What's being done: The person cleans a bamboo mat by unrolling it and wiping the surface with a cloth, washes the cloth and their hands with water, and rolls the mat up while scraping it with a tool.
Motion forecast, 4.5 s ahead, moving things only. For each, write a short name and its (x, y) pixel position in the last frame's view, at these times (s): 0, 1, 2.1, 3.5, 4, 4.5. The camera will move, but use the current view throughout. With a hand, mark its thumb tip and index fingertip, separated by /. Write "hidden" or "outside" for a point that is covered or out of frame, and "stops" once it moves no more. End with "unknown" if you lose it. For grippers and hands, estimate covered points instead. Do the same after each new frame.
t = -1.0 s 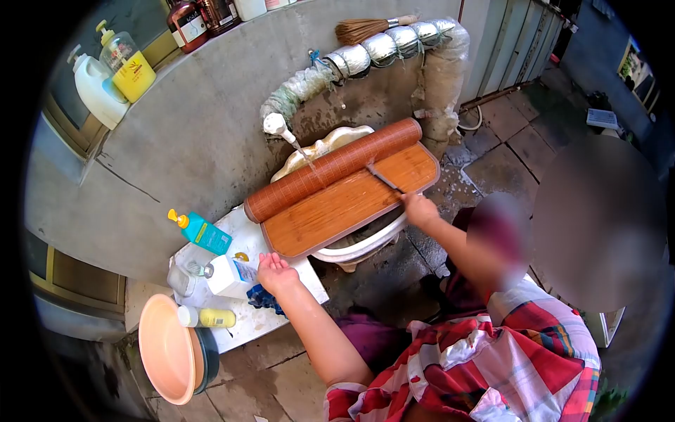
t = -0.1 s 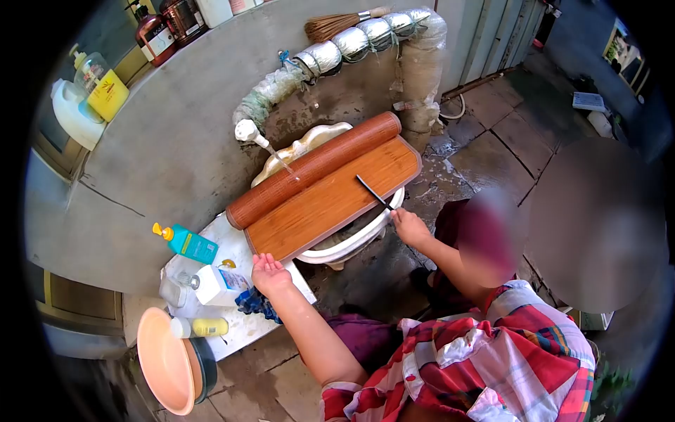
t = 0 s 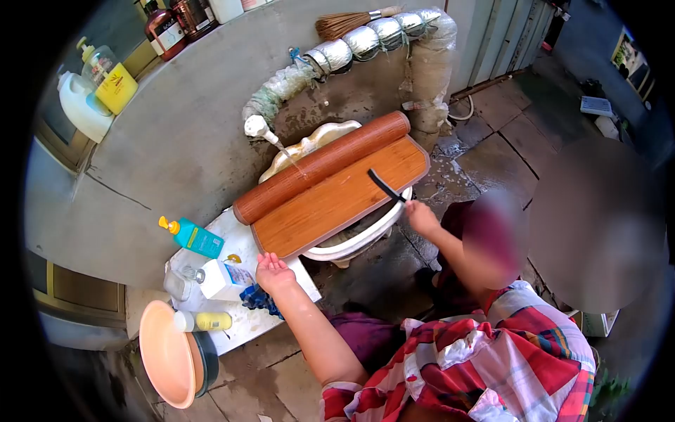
brown bamboo mat: (331, 186) (316, 189) (312, 185) (313, 187) (324, 177) (322, 180)
black long-handled scraper: (387, 187) (314, 138) (315, 141) (395, 166) (307, 217) (417, 149)
left hand: (263, 257)/(257, 255) (256, 253)/(252, 247) (257, 245)/(252, 240) (244, 265)/(238, 262) (268, 245)/(263, 237) (291, 222)/(280, 218)
right hand: (406, 203)/(409, 209) (344, 153)/(329, 130) (342, 158)/(336, 137) (406, 182)/(412, 185) (330, 229)/(336, 227) (426, 168)/(431, 171)

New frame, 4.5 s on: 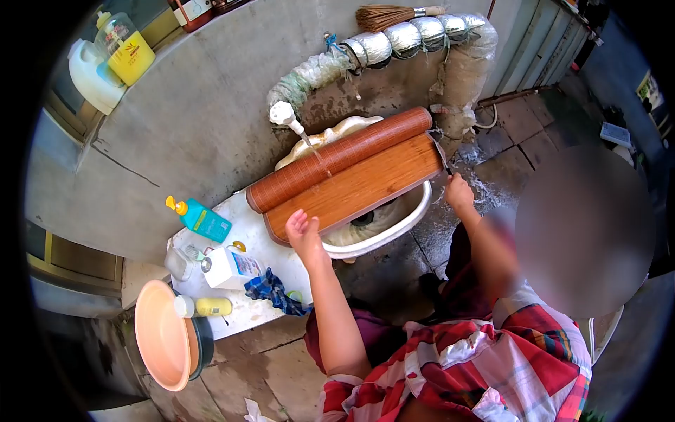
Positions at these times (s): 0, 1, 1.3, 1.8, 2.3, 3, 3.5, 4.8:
black long-handled scraper: (443, 157) (367, 207) (364, 195) (362, 199) (361, 194) (393, 163) (391, 175) (344, 169)
left hand: (308, 218)/(296, 211) (336, 222)/(336, 225) (340, 222)/(338, 221) (337, 217)/(334, 215) (352, 222)/(340, 209) (344, 218)/(334, 204) (342, 217)/(330, 208) (300, 217)/(289, 206)
right hand: (450, 177)/(453, 181) (392, 202)/(390, 196) (390, 197)/(387, 189) (394, 207)/(385, 192) (388, 199)/(384, 188) (413, 181)/(409, 170) (409, 199)/(404, 186) (380, 192)/(364, 174)

